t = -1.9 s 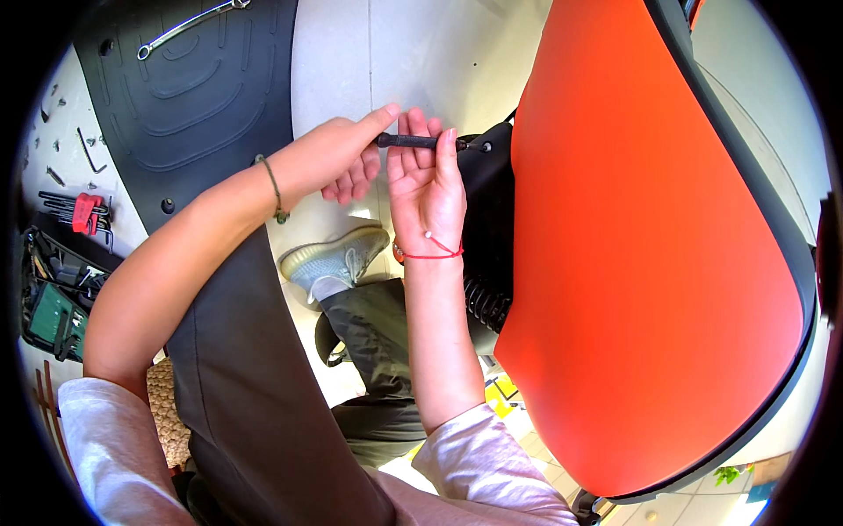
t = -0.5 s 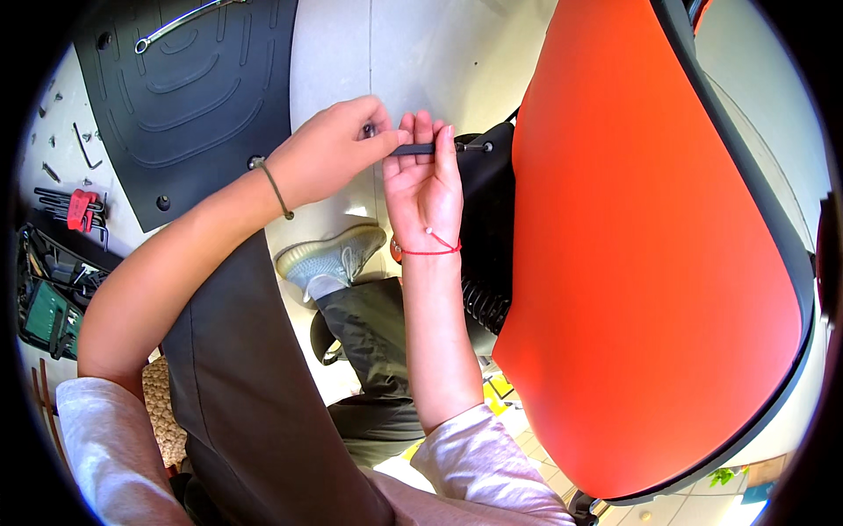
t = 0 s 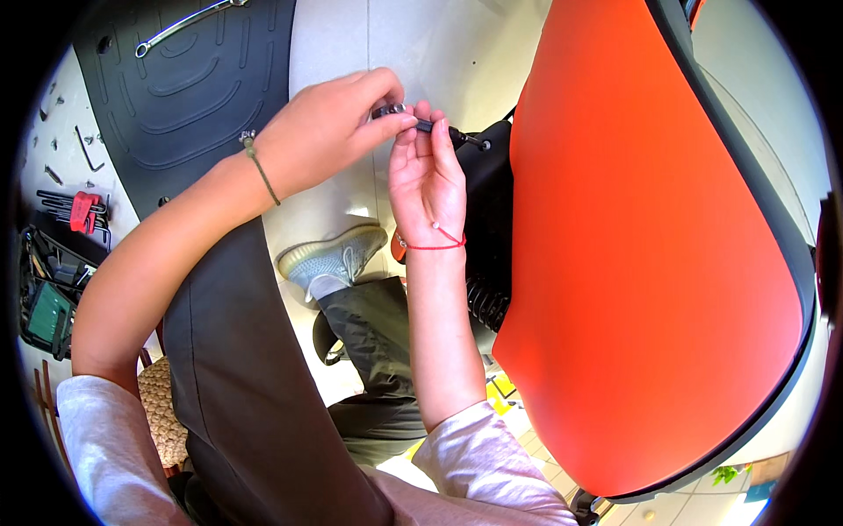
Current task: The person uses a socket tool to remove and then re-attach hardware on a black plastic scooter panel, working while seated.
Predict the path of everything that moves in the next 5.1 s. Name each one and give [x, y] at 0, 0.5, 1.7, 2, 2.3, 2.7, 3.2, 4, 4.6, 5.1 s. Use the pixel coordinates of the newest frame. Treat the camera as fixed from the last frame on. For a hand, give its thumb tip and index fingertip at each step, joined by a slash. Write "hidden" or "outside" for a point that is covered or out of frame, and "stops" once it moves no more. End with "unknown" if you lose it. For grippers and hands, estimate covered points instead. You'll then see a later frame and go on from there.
black L-shaped socket wrench with screwdriver bit: [425, 126] [429, 109] [427, 118] [430, 109] [440, 114] [436, 141] [437, 126] [433, 109] [433, 138] [426, 134]
left hand: [403, 119]/[395, 104] [409, 86]/[397, 88] [404, 122]/[413, 103] [415, 114]/[398, 114] [404, 119]/[395, 111] [386, 166]/[393, 131] [441, 138]/[444, 110] [455, 132]/[452, 97] [371, 156]/[412, 124] [389, 140]/[399, 121]
right hand: [447, 125]/[437, 115] [453, 120]/[449, 110] [457, 117]/[439, 110] [459, 117]/[450, 107] [470, 121]/[461, 108] [477, 125]/[462, 115] [483, 116]/[470, 101] [463, 120]/[458, 102] [435, 132]/[435, 125] [446, 125]/[438, 118]

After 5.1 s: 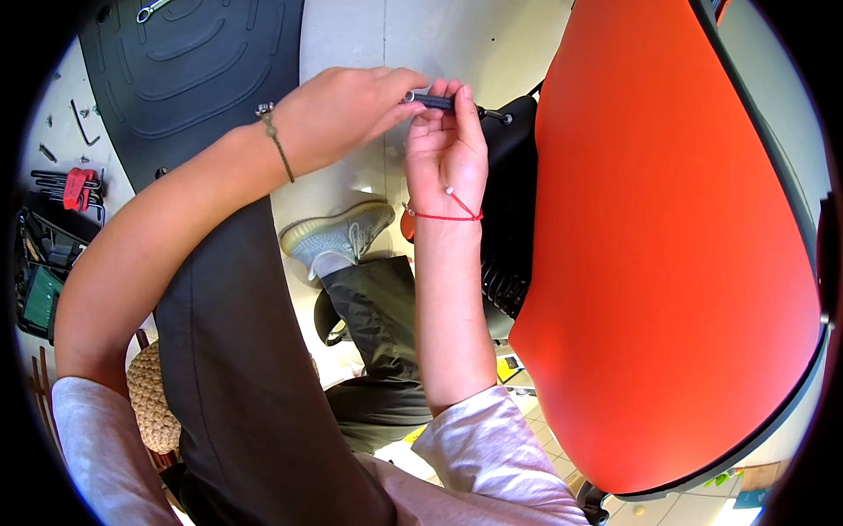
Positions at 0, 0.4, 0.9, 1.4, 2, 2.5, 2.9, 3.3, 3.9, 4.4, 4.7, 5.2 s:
black L-shaped socket wrench with screwdriver bit: [448, 104] [448, 93] [448, 102] [443, 101] [446, 94] [445, 108] [438, 126] [397, 170] [393, 248] [449, 358] [458, 359] [449, 371]
left hand: [409, 107]/[420, 88] [454, 58]/[424, 104] [427, 77]/[415, 97] [420, 70]/[425, 75] [419, 55]/[416, 71] [438, 101]/[432, 106] [502, 95]/[498, 91] [506, 123]/[503, 112] [439, 101]/[438, 110] [499, 179]/[475, 140] [509, 177]/[485, 140] [507, 177]/[483, 139]
right hand: [469, 96]/[459, 89] [482, 94]/[463, 82] [477, 95]/[467, 85] [477, 102]/[466, 98] [478, 99]/[466, 98] [471, 100]/[461, 105] [461, 115]/[458, 114] [417, 153]/[412, 150] [396, 236]/[386, 227] [440, 354]/[429, 338] [451, 360]/[439, 342] [442, 372]/[429, 353]

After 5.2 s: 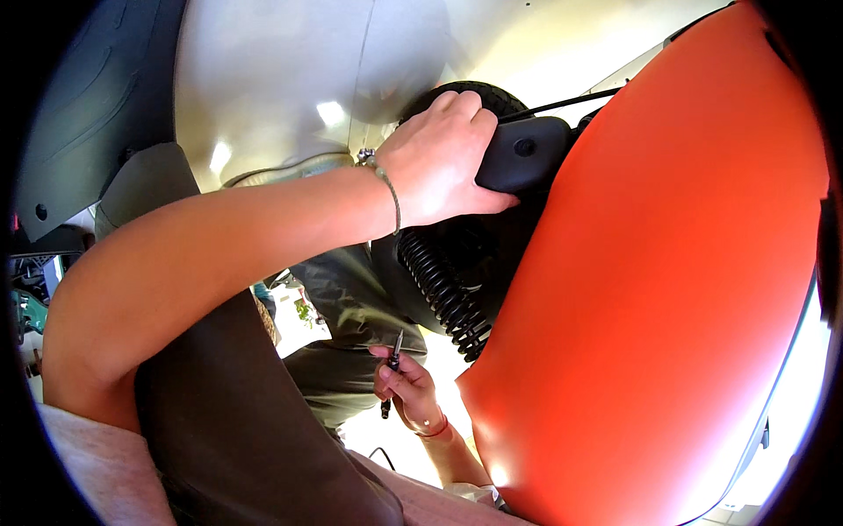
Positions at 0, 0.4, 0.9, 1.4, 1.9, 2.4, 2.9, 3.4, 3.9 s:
black L-shaped socket wrench with screwdriver bit: [393, 370] [399, 368] [403, 371] [394, 374] [398, 372] [403, 370] [351, 307] [368, 284] [369, 286]
small silver screw: hidden hidden hidden hidden hidden hidden [430, 160] [405, 169] [412, 176]
left hand: [500, 195]/[484, 136] [506, 195]/[479, 132] [498, 196]/[478, 133] [491, 194]/[477, 135] [490, 201]/[476, 128] [410, 87]/[433, 92] [421, 165]/[433, 156] [400, 163]/[426, 180] [421, 172]/[419, 198]

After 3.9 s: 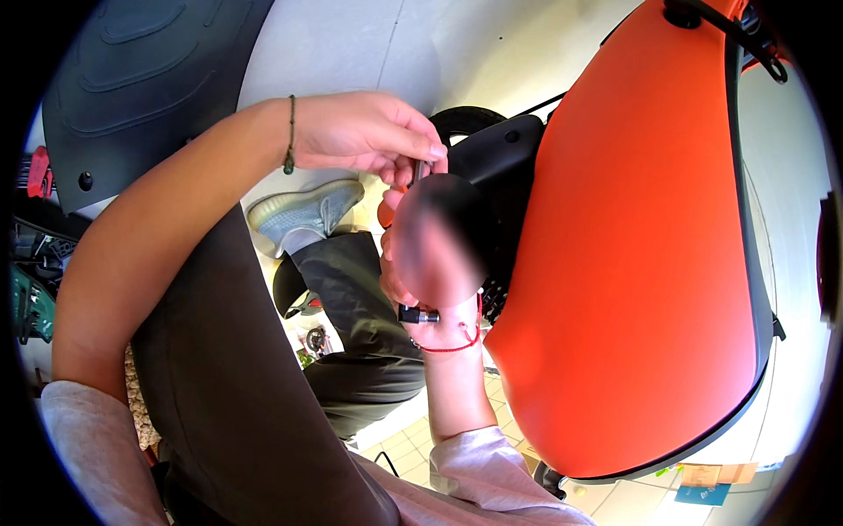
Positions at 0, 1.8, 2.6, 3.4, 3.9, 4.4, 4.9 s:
black L-shaped socket wrench with screwdriver bit: [411, 239] [409, 230] [402, 154] [428, 110] [422, 107] [426, 106] [414, 95]
small silver screw: [437, 155] [416, 141] hidden hidden hidden hidden hidden
left hand: [445, 149]/[442, 173] [416, 133]/[406, 146] [487, 127]/[480, 127] [482, 142]/[486, 146] [507, 133]/[505, 123] [497, 128]/[499, 126] [487, 128]/[493, 129]
right hand: [447, 216]/[396, 201] [424, 217]/[388, 202] [442, 145]/[417, 126] [454, 125]/[439, 104] [460, 123]/[451, 102] [463, 126]/[451, 104] [471, 127]/[463, 107]

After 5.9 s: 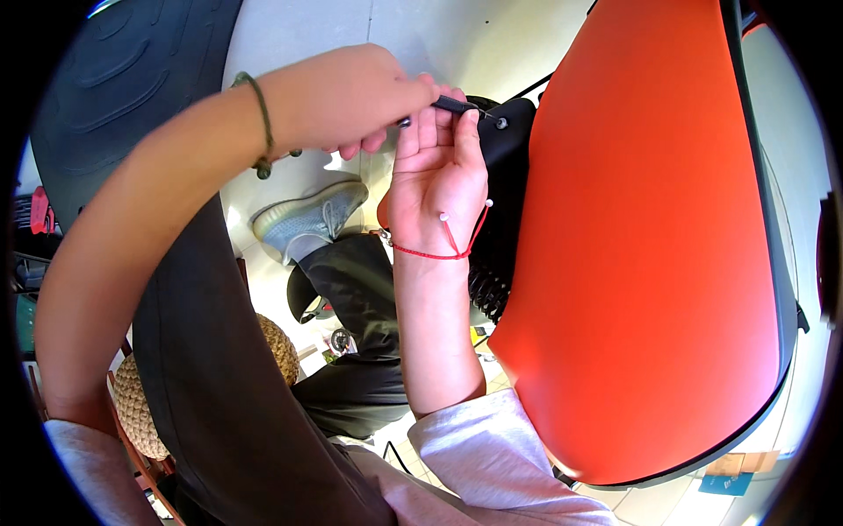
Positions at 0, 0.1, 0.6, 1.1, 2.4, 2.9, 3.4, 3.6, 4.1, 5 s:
black L-shaped socket wrench with screwdriver bit: [450, 104] [454, 104] [455, 105] [442, 85] [447, 96] [448, 113] [456, 96] [456, 99] [440, 104] [444, 113]
left hand: [442, 99]/[387, 135] [439, 105]/[396, 115] [425, 111]/[423, 84] [422, 90]/[392, 74] [418, 116]/[425, 83] [415, 136]/[408, 98] [414, 123]/[425, 110] [443, 71]/[391, 73] [428, 120]/[380, 95] [388, 130]/[392, 106]
right hand: [485, 116]/[455, 91] [492, 116]/[458, 91] [497, 110]/[474, 97] [484, 96]/[469, 82] [479, 97]/[454, 86] [487, 102]/[463, 91] [489, 95]/[462, 85] [499, 94]/[470, 80] [489, 97]/[468, 90] [485, 98]/[466, 85]

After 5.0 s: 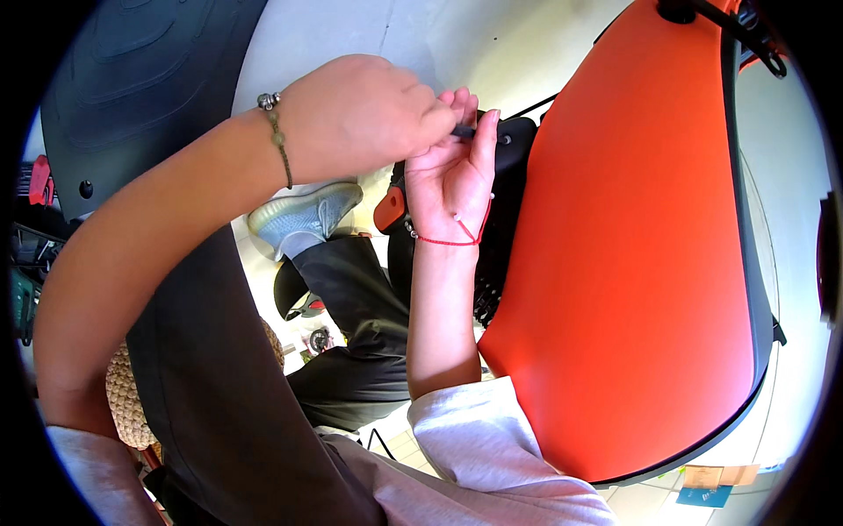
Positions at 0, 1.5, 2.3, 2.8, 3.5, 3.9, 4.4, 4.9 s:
black L-shaped socket wrench with screwdriver bit: [461, 130] [454, 128] [441, 121] [453, 124] [436, 130] [292, 230] [337, 312] [297, 338]
left hand: [412, 140]/[418, 119] [427, 144]/[401, 122] [430, 120]/[387, 158] [433, 112]/[412, 145] [418, 141]/[401, 129] [269, 112]/[278, 103] [288, 332]/[290, 272] outside
right hand: [497, 120]/[482, 106] [498, 120]/[475, 106] [496, 121]/[471, 108] [495, 123]/[472, 110] [486, 120]/[460, 112] [281, 235]/[284, 244] [332, 321]/[330, 306] [292, 351]/[291, 331]

